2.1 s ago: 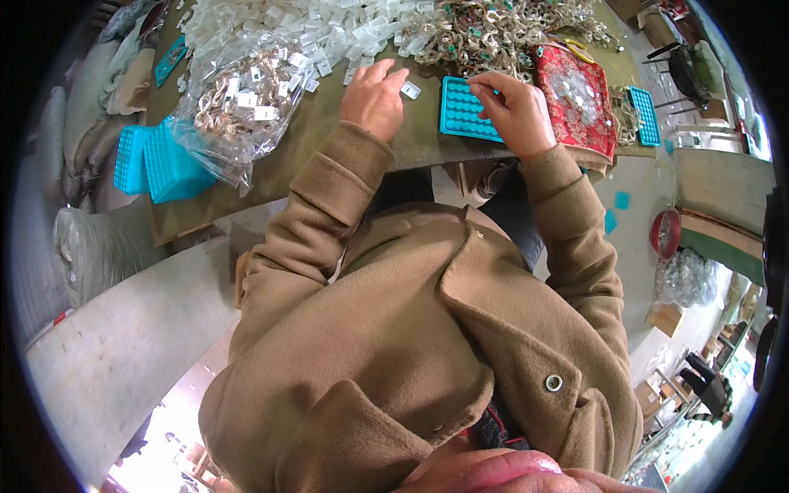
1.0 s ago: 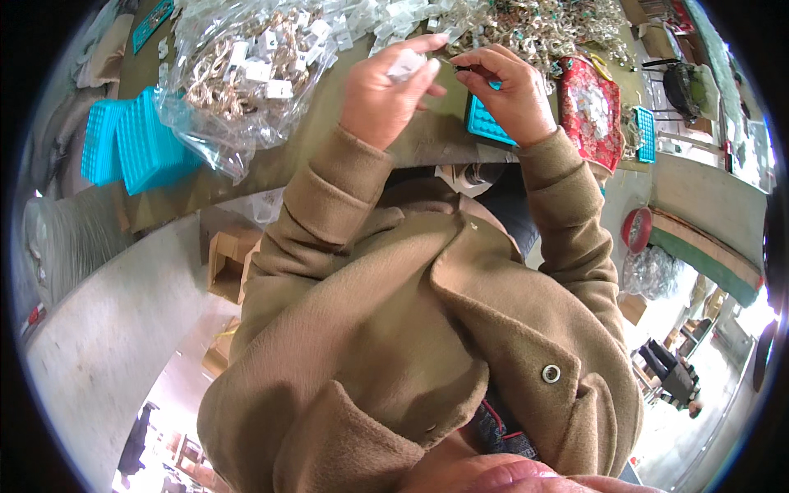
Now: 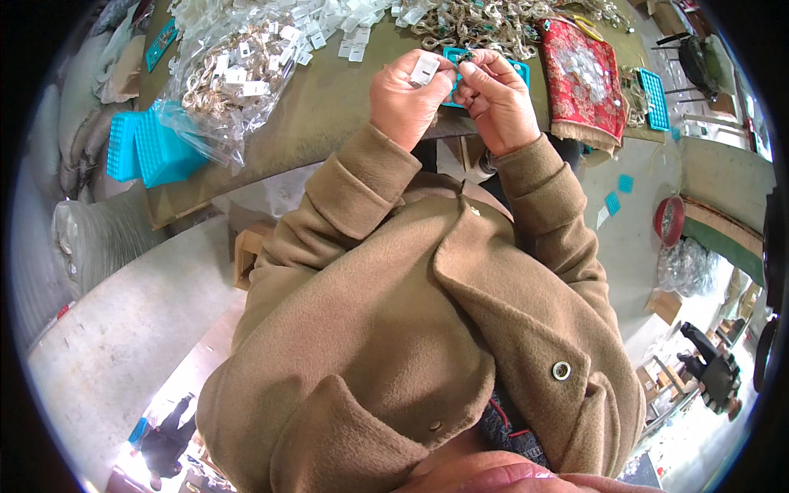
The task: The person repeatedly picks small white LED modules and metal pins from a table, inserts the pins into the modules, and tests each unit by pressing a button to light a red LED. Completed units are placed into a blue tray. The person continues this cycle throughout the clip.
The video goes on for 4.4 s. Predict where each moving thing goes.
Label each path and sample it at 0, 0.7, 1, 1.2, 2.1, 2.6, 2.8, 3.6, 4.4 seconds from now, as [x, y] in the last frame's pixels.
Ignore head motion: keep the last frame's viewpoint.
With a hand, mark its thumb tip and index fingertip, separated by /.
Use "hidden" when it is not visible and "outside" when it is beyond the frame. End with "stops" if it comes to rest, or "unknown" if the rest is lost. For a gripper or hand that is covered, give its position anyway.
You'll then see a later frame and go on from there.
white hinged plastic module case: [424, 69] [435, 51] [444, 50] [444, 48] [429, 63] [432, 69] [432, 68] [453, 66] [444, 71]
coiled LED wire with green circuit board: [464, 60] [454, 72] [459, 69] [454, 71] [452, 89] [444, 82] [450, 86] [486, 125] [460, 113]
left hand: [453, 72]/[451, 67] [434, 63]/[449, 56] [444, 71]/[449, 57] [441, 67]/[445, 51] [427, 66]/[437, 67] [410, 65]/[427, 65] [420, 64]/[434, 67] [437, 60]/[451, 67] [430, 64]/[440, 70]
right hand: [469, 65]/[473, 61] [458, 81]/[458, 79] [467, 75]/[463, 73] [462, 76]/[458, 74] [459, 86]/[458, 68] [458, 89]/[464, 82] [461, 97]/[460, 92] [486, 95]/[475, 90] [492, 93]/[491, 85]

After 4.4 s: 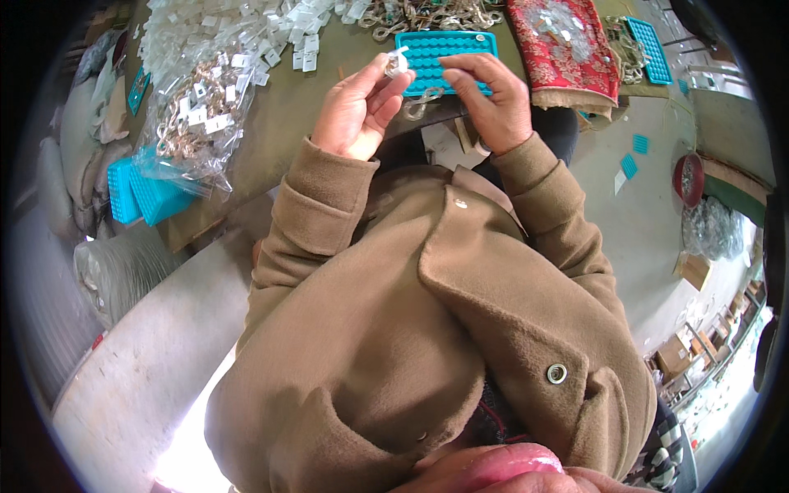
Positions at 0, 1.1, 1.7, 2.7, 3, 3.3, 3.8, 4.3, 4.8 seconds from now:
white hinged plastic module case: [396, 62] [366, 74] [365, 81] [410, 94] [416, 96] [415, 99] [423, 105] [439, 94] [436, 96]
coiled LED wire with green circuit board: [422, 102] [394, 109] [396, 116] [431, 132] [436, 135] [435, 136] [442, 138] [457, 129] [446, 136]
empty blue plastic tray: [445, 60] [447, 61] [444, 54] [672, 36] [646, 36] [654, 55] stops
left hand: [377, 58]/[392, 61] [350, 82]/[367, 73] [351, 91]/[368, 81] [394, 99]/[411, 95] [401, 101]/[418, 98] [398, 102]/[417, 99] [416, 114]/[429, 109] [439, 107]/[446, 103] [439, 119]/[444, 103]
right hand: [453, 73]/[451, 64] [463, 94]/[466, 91] [471, 77]/[476, 76] [676, 57]/[678, 59] [647, 53]/[648, 50] [644, 42]/[644, 38] [496, 83]/[490, 71] [490, 83]/[496, 74] [449, 115]/[449, 104]

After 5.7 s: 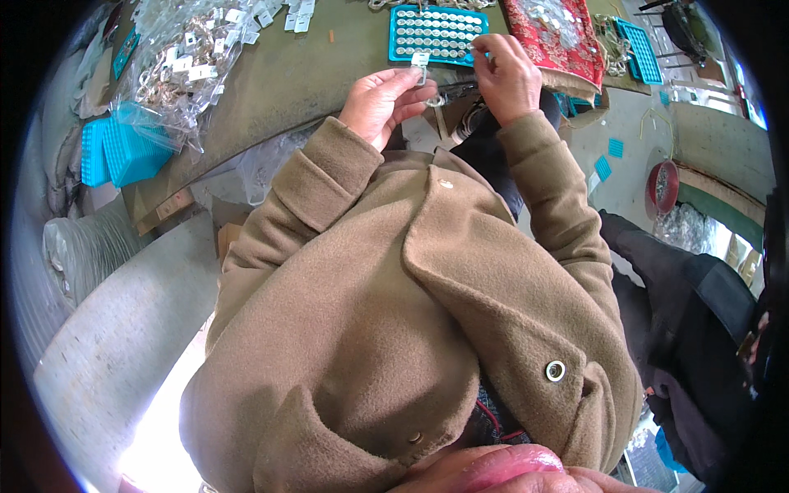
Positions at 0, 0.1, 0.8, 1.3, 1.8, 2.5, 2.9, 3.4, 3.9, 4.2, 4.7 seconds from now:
white hinged plastic module case: [420, 65] [422, 62] [422, 57] [416, 50] [404, 58] [434, 86] [453, 79] [449, 80] [449, 56] [439, 52] [425, 52]
coiled LED wire with green circuit board: [434, 101] [436, 98] [433, 96] [427, 95] [423, 95] [451, 108] [438, 128] [436, 128] [439, 111] [429, 108] [416, 104]
left hand: [412, 71]/[424, 72] [416, 71]/[427, 70] [421, 78]/[424, 61] [399, 62]/[415, 57] [383, 54]/[396, 58] [426, 79]/[441, 83] [450, 77]/[466, 85] [446, 77]/[462, 87] [430, 53]/[457, 57] [424, 44]/[440, 55] [418, 47]/[433, 58]
right hand: [474, 51]/[475, 45] [466, 56]/[465, 45] [437, 72]/[438, 62] [415, 45]/[404, 57] [410, 55]/[387, 44] [454, 90]/[452, 72] [543, 39]/[545, 34] [547, 41]/[552, 41] [511, 45]/[497, 26] [461, 49]/[459, 42] [445, 54]/[444, 48]

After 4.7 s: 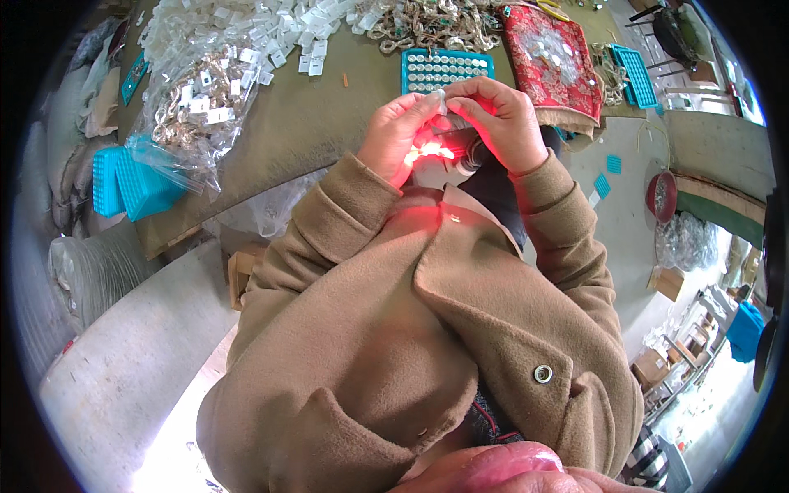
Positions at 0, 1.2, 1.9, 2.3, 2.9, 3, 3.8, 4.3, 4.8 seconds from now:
coiled LED wire with green circuit board: hidden [392, 43] [349, 93] [367, 94] [381, 133] [383, 133] [389, 127] [387, 123] [386, 129]
left hand: [431, 97]/[444, 105] [383, 37]/[384, 32] [356, 40]/[355, 41] [354, 65]/[363, 67] [390, 88]/[394, 87] [393, 90]/[397, 91] [395, 100]/[399, 95] [323, 62]/[299, 67] [334, 78]/[328, 69]
right hand: [456, 103]/[455, 97] [489, 25]/[490, 21] [430, 58]/[427, 52] [371, 70]/[372, 55] [411, 83]/[400, 71] [413, 81]/[402, 69] [419, 82]/[419, 78] [402, 96]/[408, 95] [394, 102]/[400, 101]

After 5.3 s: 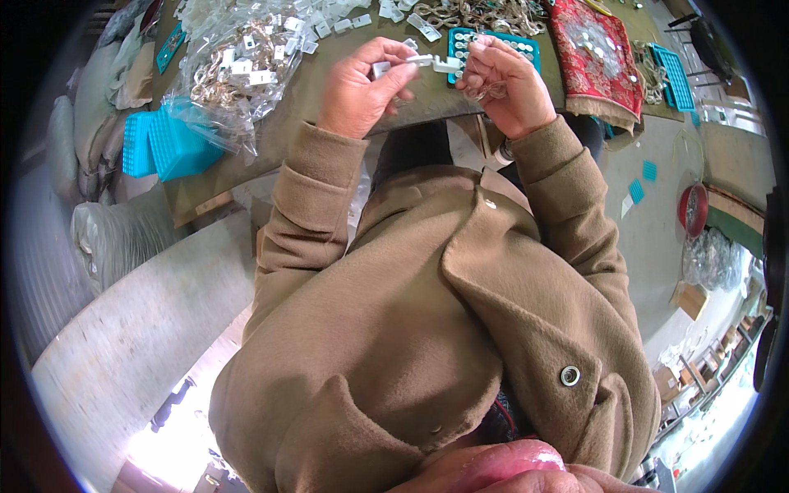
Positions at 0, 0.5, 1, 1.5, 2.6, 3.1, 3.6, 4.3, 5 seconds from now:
coiled LED wire with green circuit board: [483, 89] [460, 108] [454, 103] [454, 101] [428, 131] [463, 140] [446, 139] [454, 142] [464, 126]
white hinged plastic module case: [425, 60] [438, 46] [439, 37] [452, 42] [448, 58] [464, 76] [439, 68] [486, 77] [476, 81]
white hinged plastic module case: [381, 70] hidden hidden hidden [427, 99] [456, 111] [441, 106] [465, 120] [454, 117]
left hand: [409, 65]/[411, 57] [440, 64]/[438, 49] [436, 60]/[439, 42] [447, 63]/[449, 51] [442, 71]/[453, 71] [465, 89]/[474, 87] [447, 80]/[457, 79] [484, 97]/[490, 92] [468, 88]/[476, 94]
right hand: [476, 49]/[476, 50] [468, 61]/[468, 64] [463, 64]/[459, 65] [458, 66]/[454, 63] [533, 81]/[533, 78] [531, 77]/[532, 70] [518, 74]/[515, 67] [494, 95]/[502, 87] [512, 77]/[517, 72]

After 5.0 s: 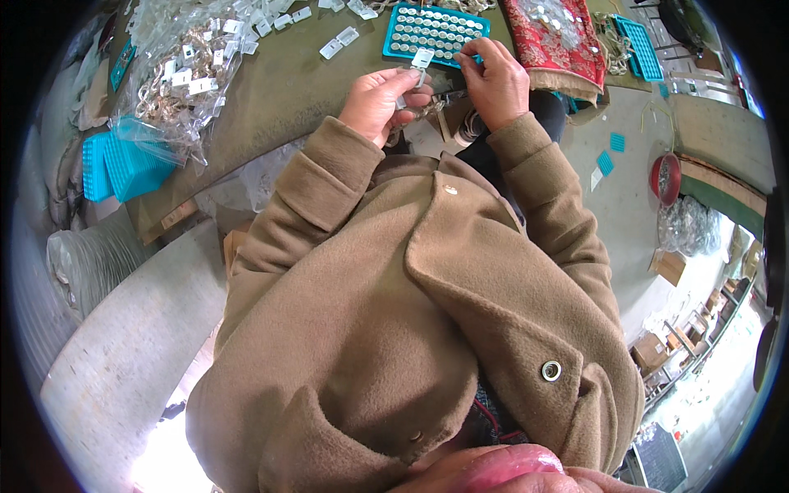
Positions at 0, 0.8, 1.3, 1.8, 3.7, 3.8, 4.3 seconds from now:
coiled LED wire with green circuit board: [412, 111] [417, 114] [434, 105] [444, 102] [453, 121] [454, 119] [441, 111]
white hinged plastic module case: [422, 63] [429, 59] [436, 57] [434, 61] [477, 83] [477, 80] [462, 61]
white hinged plastic module case: [401, 102] hidden hidden [407, 103] hidden hidden [430, 102]
left hand: [414, 71]/[424, 77] [426, 80]/[435, 75] [421, 78]/[430, 65] [411, 68]/[426, 65] [475, 78]/[488, 88] [469, 71]/[486, 82] [447, 56]/[465, 59]
right hand: [462, 56]/[467, 50] [443, 72]/[437, 62] [436, 64]/[440, 47] [436, 53]/[414, 55] [529, 45]/[533, 41] [561, 42]/[559, 36] [485, 55]/[479, 50]

